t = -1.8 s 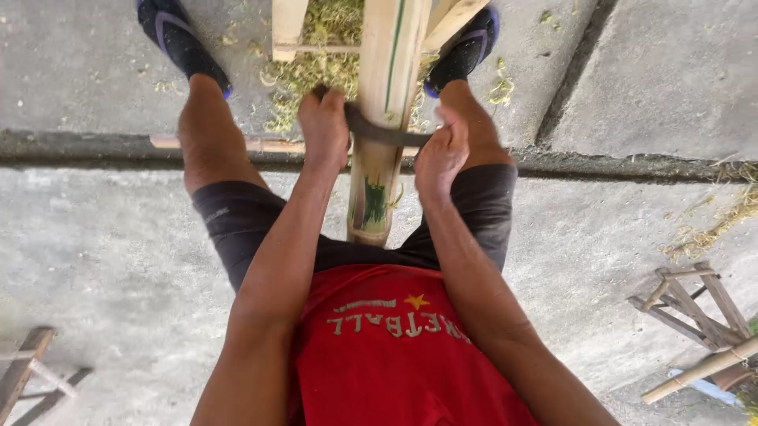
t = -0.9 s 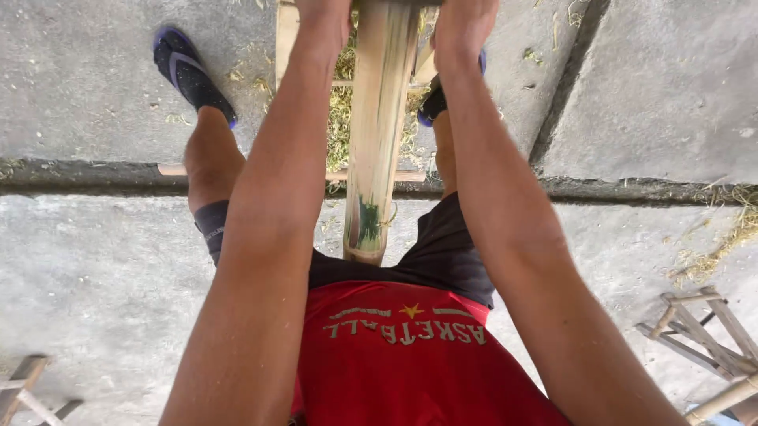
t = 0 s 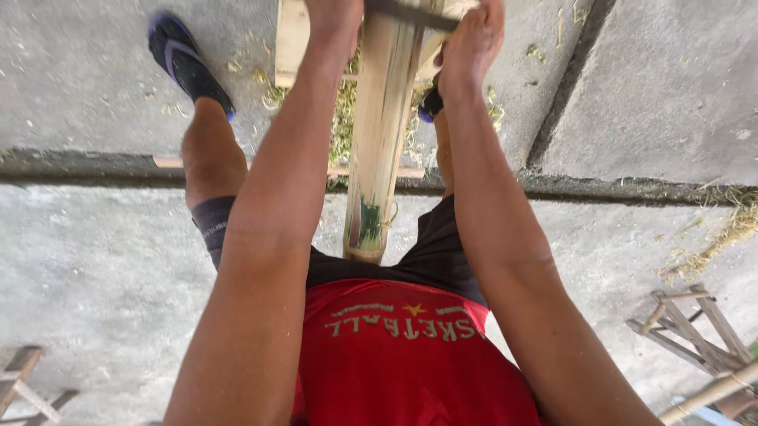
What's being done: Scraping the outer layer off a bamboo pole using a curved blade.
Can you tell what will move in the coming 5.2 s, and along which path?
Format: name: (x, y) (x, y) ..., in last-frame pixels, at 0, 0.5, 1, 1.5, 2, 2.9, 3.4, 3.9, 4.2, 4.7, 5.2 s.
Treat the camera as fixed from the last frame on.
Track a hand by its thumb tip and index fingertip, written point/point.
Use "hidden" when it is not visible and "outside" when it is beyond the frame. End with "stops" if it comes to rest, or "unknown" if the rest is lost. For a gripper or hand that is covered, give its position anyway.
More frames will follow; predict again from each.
curved dark metal blade: (405, 12) (367, 151) outside (381, 91) (382, 85) (384, 12) (383, 37) (387, 43) (390, 47) (399, 13) (392, 51)
left hand: outside/(346, 16) (319, 120)/(318, 128) outside/(317, 6) (332, 71)/(334, 83) (329, 54)/(336, 66) (326, 16)/(330, 38) (317, 24)/(339, 44) outside outside outside outside
right hand: (482, 15)/(471, 4) (431, 131)/(426, 114) outside (453, 66)/(450, 48) (458, 50)/(448, 32) outside outside outside (464, 33)/(462, 9) (463, 3)/outside (469, 3)/outside

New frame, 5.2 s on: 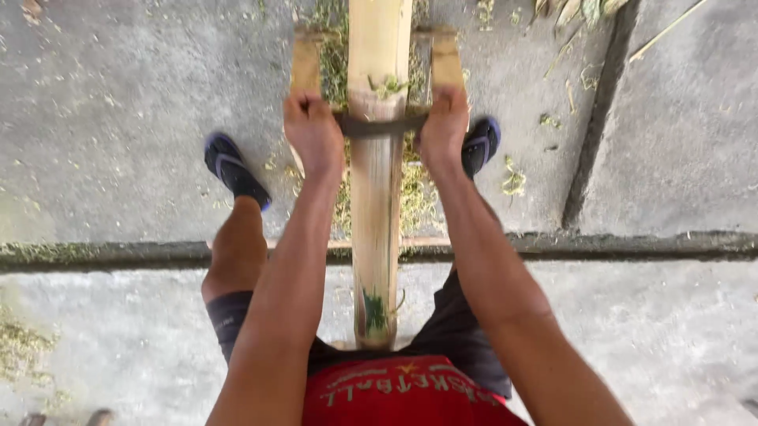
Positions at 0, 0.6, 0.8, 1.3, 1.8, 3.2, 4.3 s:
curved dark metal blade: (379, 127) (381, 88) (381, 131) (382, 115) (383, 59) (377, 127) (373, 218)
left hand: (313, 68)/(314, 77) (321, 79)/(323, 80) (323, 66)/(327, 67) (327, 91)/(332, 101) (307, 83)/(314, 95) (319, 88)/(324, 89) (352, 250)/(343, 214)
right hand: (443, 79)/(447, 63) (460, 58)/(456, 63) (457, 91)/(453, 85) (463, 120)/(457, 111) (457, 57)/(444, 74) (445, 79)/(434, 74) (427, 178)/(421, 161)

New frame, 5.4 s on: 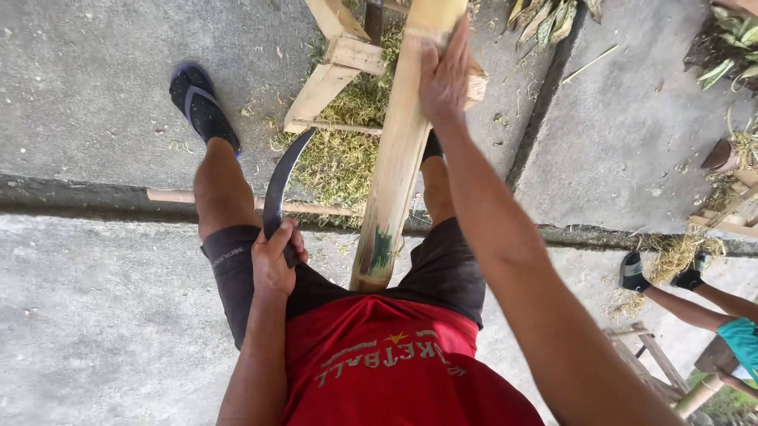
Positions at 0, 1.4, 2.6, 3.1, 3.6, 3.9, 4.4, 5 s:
curved dark metal blade: (278, 183) (299, 190) (399, 248) (384, 221) (389, 222) (391, 218) (404, 161) (400, 168)
left hand: (287, 224)/(294, 225) (310, 240)/(304, 238) (378, 277)/(380, 247) (369, 208)/(348, 192) (367, 197)/(359, 189) (368, 195)/(362, 188) (375, 134)/(370, 128) (388, 69)/(384, 72)
right hand: (425, 51)/(456, 23) (494, 208)/(488, 204) (443, 215)/(444, 206) (421, 198)/(430, 189) (425, 202)/(423, 192) (428, 204)/(430, 192) (450, 151)/(447, 140) (457, 102)/(448, 102)

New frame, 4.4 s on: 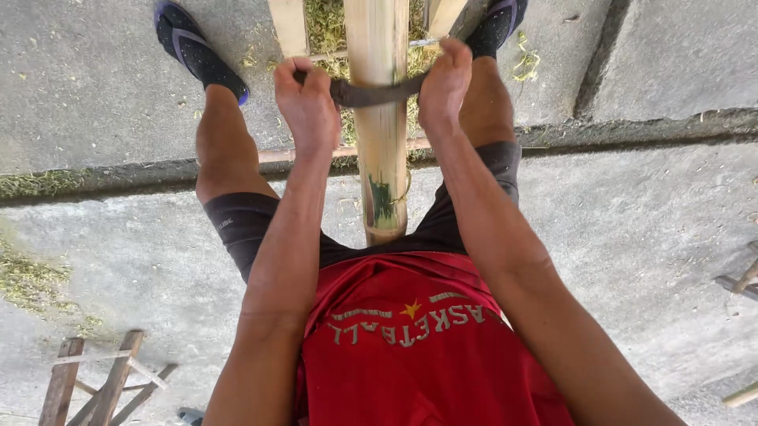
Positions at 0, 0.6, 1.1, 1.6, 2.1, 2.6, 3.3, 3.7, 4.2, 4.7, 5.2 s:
curved dark metal blade: (377, 95) (374, 104) (372, 112) (378, 150) (382, 145) (375, 106) (367, 3) outside outside (362, 28) outside
left hand: (321, 72)/(312, 66) outside (327, 98)/(321, 93) (332, 130)/(324, 121) (337, 110)/(331, 101) (323, 76)/(317, 69) outside outside outside outside outside
right hand: (445, 63)/(442, 45) outside (435, 79)/(431, 80) (438, 121)/(431, 110) (448, 111)/(440, 95) (444, 78)/(433, 66) outside outside outside outside outside

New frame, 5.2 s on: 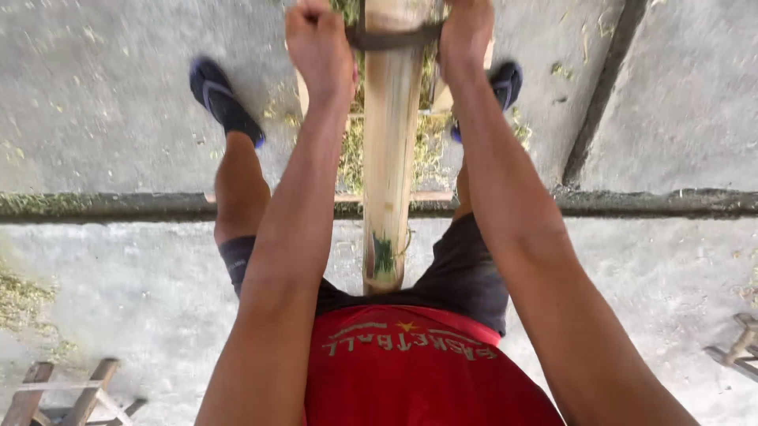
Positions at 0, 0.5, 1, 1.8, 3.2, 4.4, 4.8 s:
curved dark metal blade: (391, 40) (392, 72) (384, 247) (394, 99) (413, 15) (375, 15) (395, 30)
left hand: (334, 27)/(330, 29) (339, 62)/(338, 63) (344, 239)/(343, 236) (340, 79)/(343, 80) (370, 42)/(356, 45) (372, 31)/(355, 25) (368, 41)/(348, 29)
right hand: (465, 30)/(445, 33) (464, 40)/(451, 49) (436, 217)/(427, 214) (474, 65)/(462, 64) (472, 17)/(470, 16) (449, 12)/(449, 16) (451, 22)/(448, 9)

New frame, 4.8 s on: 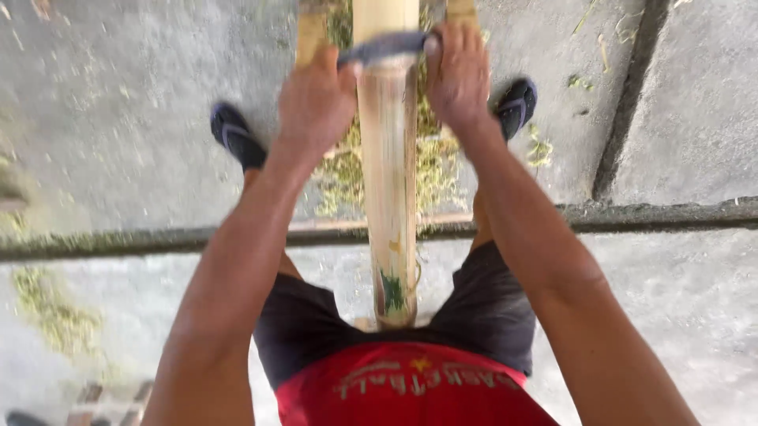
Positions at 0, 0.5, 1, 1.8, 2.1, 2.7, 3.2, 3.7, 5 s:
curved dark metal blade: (384, 46) (379, 61) (378, 52) (389, 28) (388, 25) (385, 28) (389, 11) (380, 13) (343, 31)
left hand: (355, 59)/(337, 49) (352, 66)/(332, 68) (352, 73)/(344, 79) (362, 53)/(348, 56) (361, 53)/(352, 57) (354, 57)/(344, 59) (364, 33)/(347, 29) (364, 22)/(347, 14) (347, 27)/(351, 33)
right hand: (441, 35)/(438, 22) (436, 39)/(441, 34) (432, 22)/(444, 11) (433, 23)/(435, 18) (435, 9)/(434, 15) (432, 13)/(432, 14) (405, 106)/(458, 68) (361, 166)/(423, 127) (362, 168)/(426, 130)

